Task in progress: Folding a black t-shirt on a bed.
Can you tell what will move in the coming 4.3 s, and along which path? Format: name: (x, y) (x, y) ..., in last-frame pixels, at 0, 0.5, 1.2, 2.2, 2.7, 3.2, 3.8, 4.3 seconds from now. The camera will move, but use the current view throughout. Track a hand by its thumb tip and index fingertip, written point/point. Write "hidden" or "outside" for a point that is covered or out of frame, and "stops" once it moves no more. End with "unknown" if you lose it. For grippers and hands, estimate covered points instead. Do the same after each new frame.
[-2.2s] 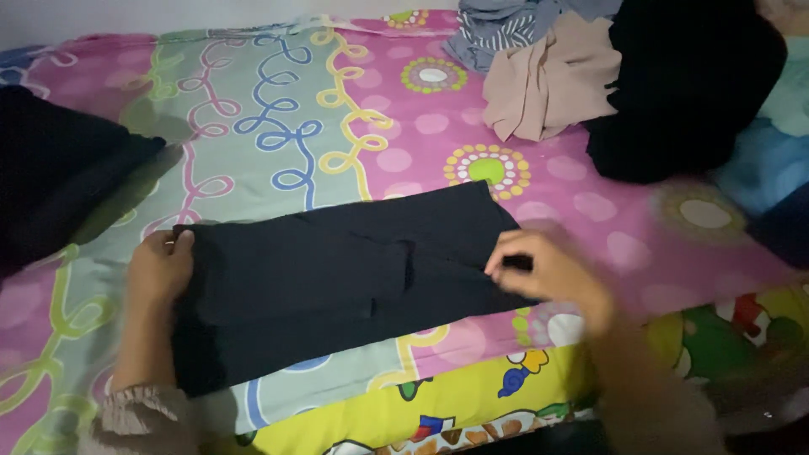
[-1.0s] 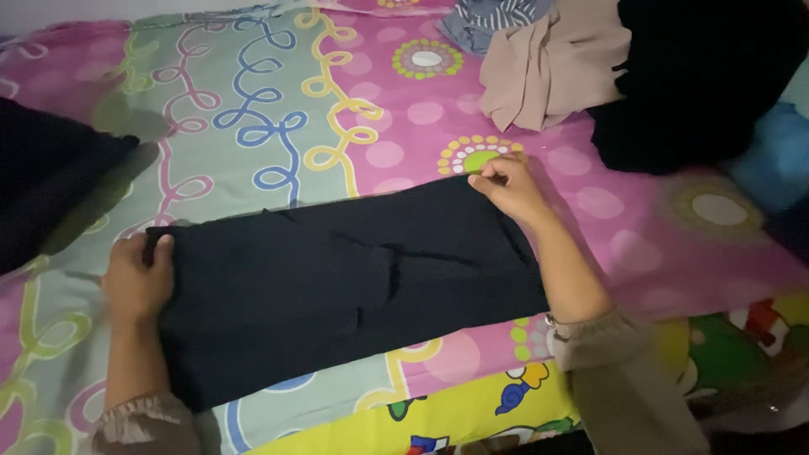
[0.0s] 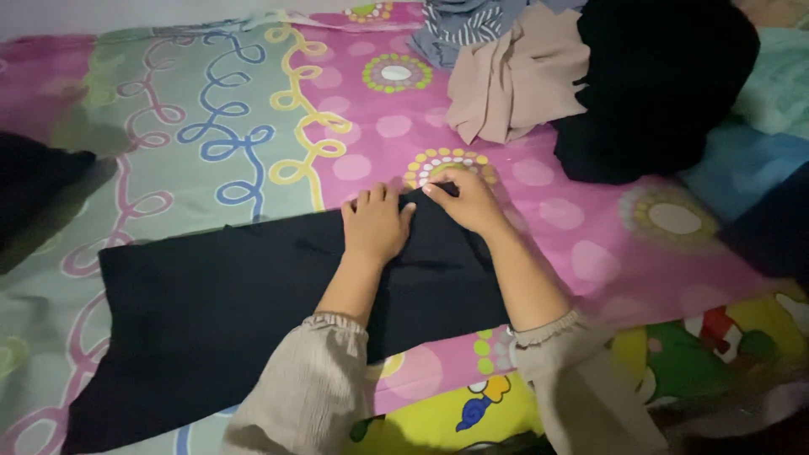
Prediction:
black t-shirt with white lettering: (284, 307) (301, 301) (300, 274) (289, 287) (220, 314) (230, 302) (246, 287) (235, 297)
left hand: (412, 211)/(394, 193) (467, 268)/(435, 227) (472, 274)/(453, 262) (412, 230)/(420, 203) (202, 240)/(274, 207) (161, 260)/(197, 231) (183, 255)/(181, 229) (194, 267)/(171, 231)
right hand: (426, 190)/(431, 182) (440, 197)/(450, 181) (475, 204)/(477, 200) (448, 170)/(448, 159) (232, 245)/(249, 201) (161, 301)/(191, 235) (142, 309)/(175, 250) (170, 358)/(167, 324)

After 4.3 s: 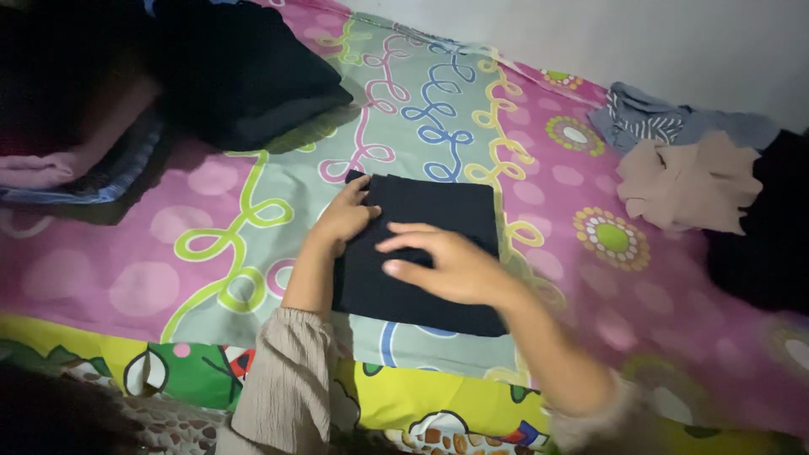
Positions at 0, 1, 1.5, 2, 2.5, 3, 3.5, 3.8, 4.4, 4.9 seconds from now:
black t-shirt with white lettering: (417, 250) (414, 262) (405, 255) (422, 242) (432, 242) (420, 239) (423, 241) (414, 232) (419, 250) (415, 250)
left hand: (378, 211)/(368, 175) (431, 215)/(420, 189) (381, 211)/(364, 182) (370, 264)/(345, 260) (374, 261)/(356, 267) (363, 262)/(344, 265) (375, 256)/(356, 235) (401, 174)/(380, 165) (392, 177)/(386, 174) (389, 165)/(392, 154)
right hand: (394, 272)/(385, 245) (436, 233)/(435, 204) (448, 241)/(464, 211) (484, 319)/(492, 292) (486, 313)/(494, 297) (471, 311)/(480, 289) (480, 279)/(480, 271) (448, 174)/(447, 177) (468, 181)/(466, 185) (464, 177)/(462, 182)

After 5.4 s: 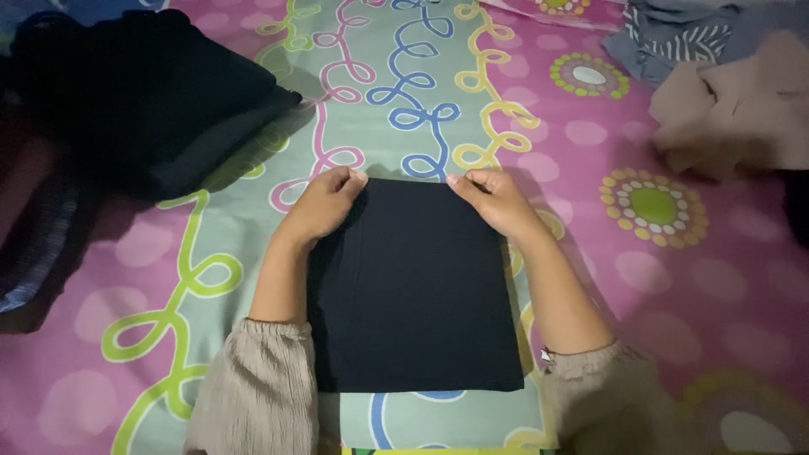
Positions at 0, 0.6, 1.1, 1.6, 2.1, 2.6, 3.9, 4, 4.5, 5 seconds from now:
black t-shirt with white lettering: (412, 286) (408, 295) (407, 294) (407, 288) (408, 293) (405, 229) (482, 306) (481, 313) (468, 297) (448, 306)
left hand: (365, 175)/(361, 194) (357, 216)/(344, 190) (354, 219)/(347, 192) (338, 215)/(312, 179) (346, 234)/(325, 211) (341, 213)/(328, 154) (395, 201)/(381, 196) (399, 208)/(382, 200) (385, 198)/(372, 196) (378, 195)/(364, 184)
right hand: (451, 179)/(457, 200) (425, 209)/(424, 197) (332, 374)/(337, 275) (369, 440)/(324, 374) (485, 222)/(520, 266) (480, 202)/(492, 184) (492, 397)/(463, 366) (492, 411)/(463, 377) (535, 201)/(538, 216) (505, 211)/(518, 201)

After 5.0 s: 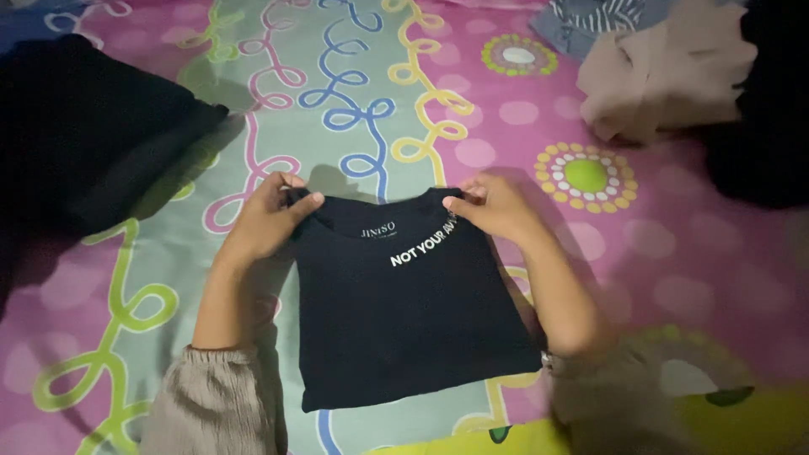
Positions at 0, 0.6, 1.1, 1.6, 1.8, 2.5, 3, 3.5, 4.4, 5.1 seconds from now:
black t-shirt with white lettering: (404, 301) (400, 306) (400, 299) (402, 305) (404, 302) (408, 293) (416, 280) (419, 290) (425, 339) (422, 330)
left hand: (319, 201)/(306, 191) (293, 195)/(298, 204) (306, 198)/(307, 187) (309, 211)/(300, 190) (311, 211)/(297, 188) (301, 228)/(296, 222) (340, 325)/(315, 328) (326, 341)/(316, 335) (357, 386)/(344, 353) (346, 381)/(303, 338)
right hand: (450, 201)/(463, 189) (451, 199)/(455, 195) (461, 188)/(463, 190) (464, 214)/(470, 199) (468, 218)/(473, 205) (473, 228)/(488, 227) (540, 287)/(543, 286) (526, 320)/(532, 333) (518, 367)/(530, 353) (479, 343)/(495, 285)

